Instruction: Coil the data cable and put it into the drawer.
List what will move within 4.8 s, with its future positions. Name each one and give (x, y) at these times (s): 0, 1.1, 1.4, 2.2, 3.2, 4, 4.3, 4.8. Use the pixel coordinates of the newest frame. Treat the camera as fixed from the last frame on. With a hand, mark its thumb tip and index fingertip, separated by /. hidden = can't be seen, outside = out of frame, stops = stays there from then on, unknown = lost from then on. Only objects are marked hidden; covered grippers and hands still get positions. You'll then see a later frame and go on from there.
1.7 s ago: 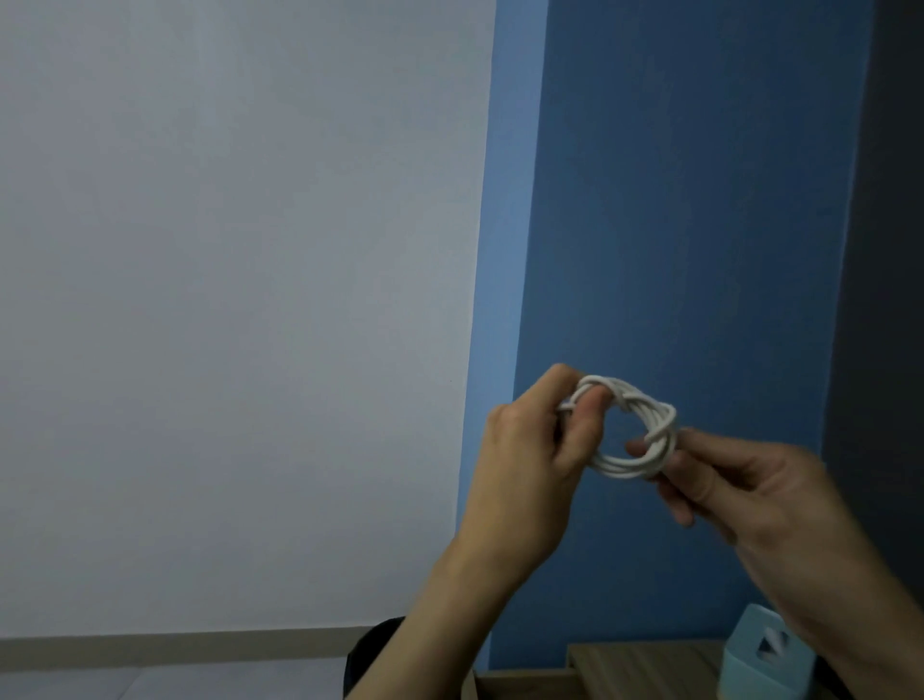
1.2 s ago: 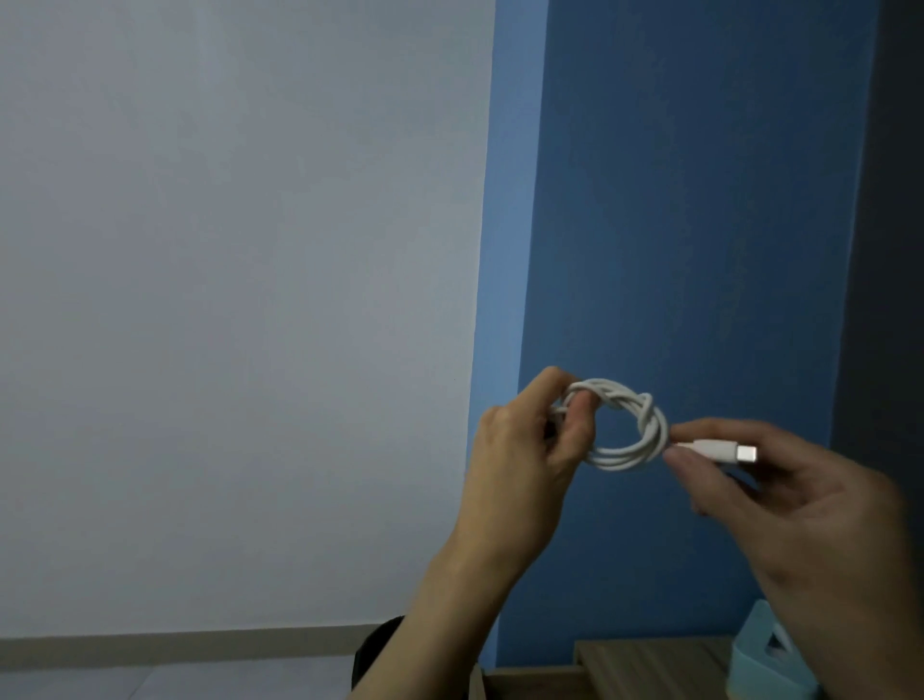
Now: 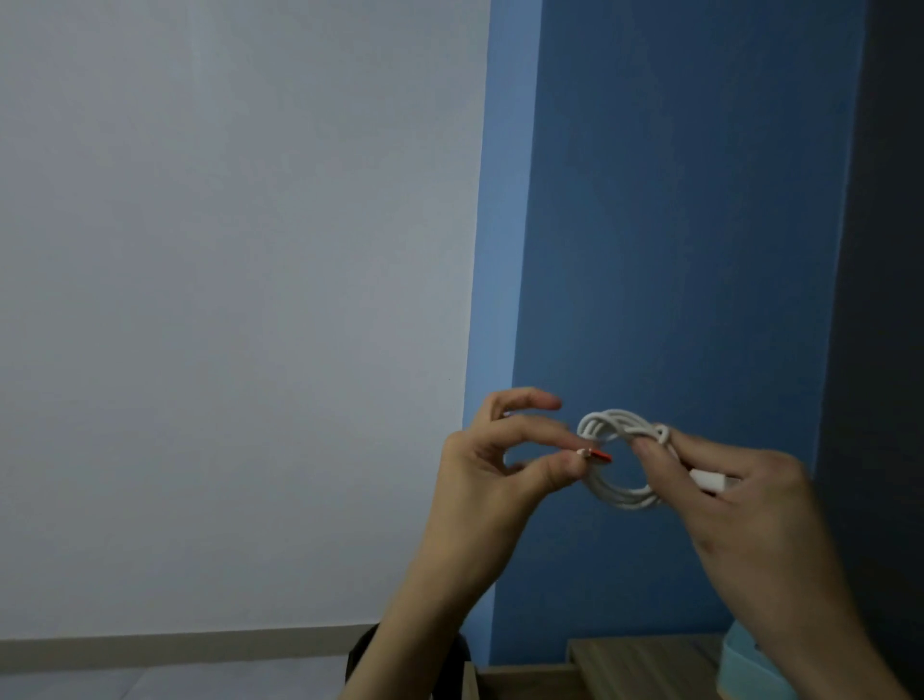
white data cable: (630, 456) (617, 460) (642, 477) (643, 519) outside outside outside outside
left hand: (598, 461)/(585, 442) (629, 457)/(613, 418) (640, 474)/(630, 437) (638, 510)/(632, 484) (563, 677)/(572, 677) outside outside outside
right hand: (622, 435)/(627, 431) (642, 482)/(652, 464) (713, 454)/(683, 425) (668, 507)/(624, 487) outside/(593, 694) outside outside outside

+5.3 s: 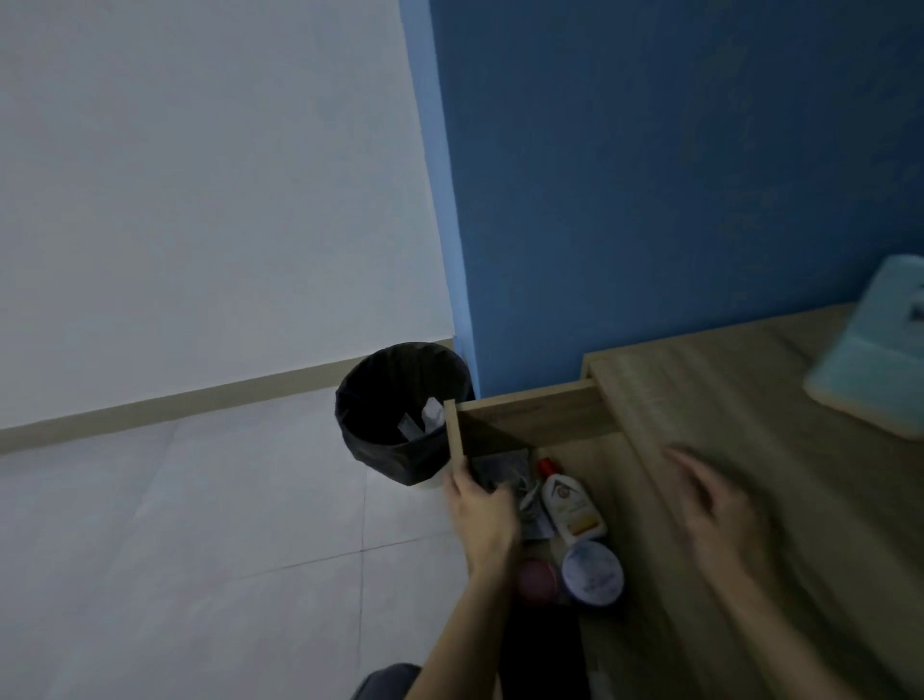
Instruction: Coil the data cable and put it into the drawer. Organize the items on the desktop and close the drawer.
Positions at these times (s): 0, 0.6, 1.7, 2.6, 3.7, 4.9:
wooden drawer: (563, 534) (642, 567) hidden hidden hidden hidden
light blue tissue box: (881, 346) (881, 346) outside outside outside outside
left hand: (508, 482)/(475, 454) (560, 464)/(544, 457) (899, 388)/outside outside outside outside
right hand: (677, 469)/(666, 448) (778, 522)/(739, 525) outside outside outside outside

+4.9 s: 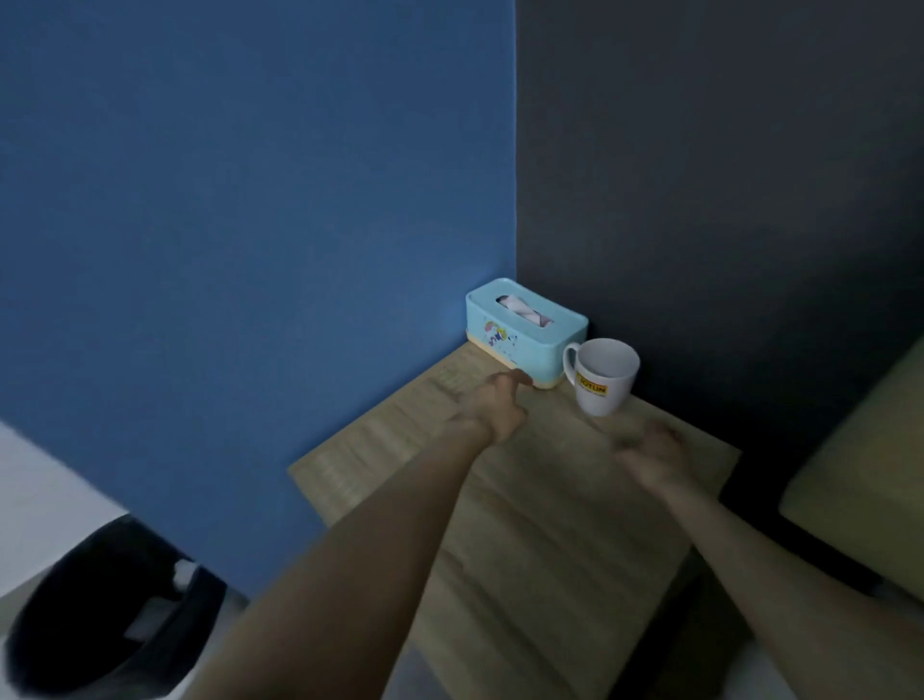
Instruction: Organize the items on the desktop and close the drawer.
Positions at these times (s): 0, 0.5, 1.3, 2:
left hand: (518, 408)/(526, 379) (480, 641)/(482, 581) (475, 536)/(486, 509) (429, 609)/(461, 560)
right hand: (609, 443)/(631, 435) (493, 665)/(536, 614) (477, 544)/(518, 529) (441, 648)/(486, 609)

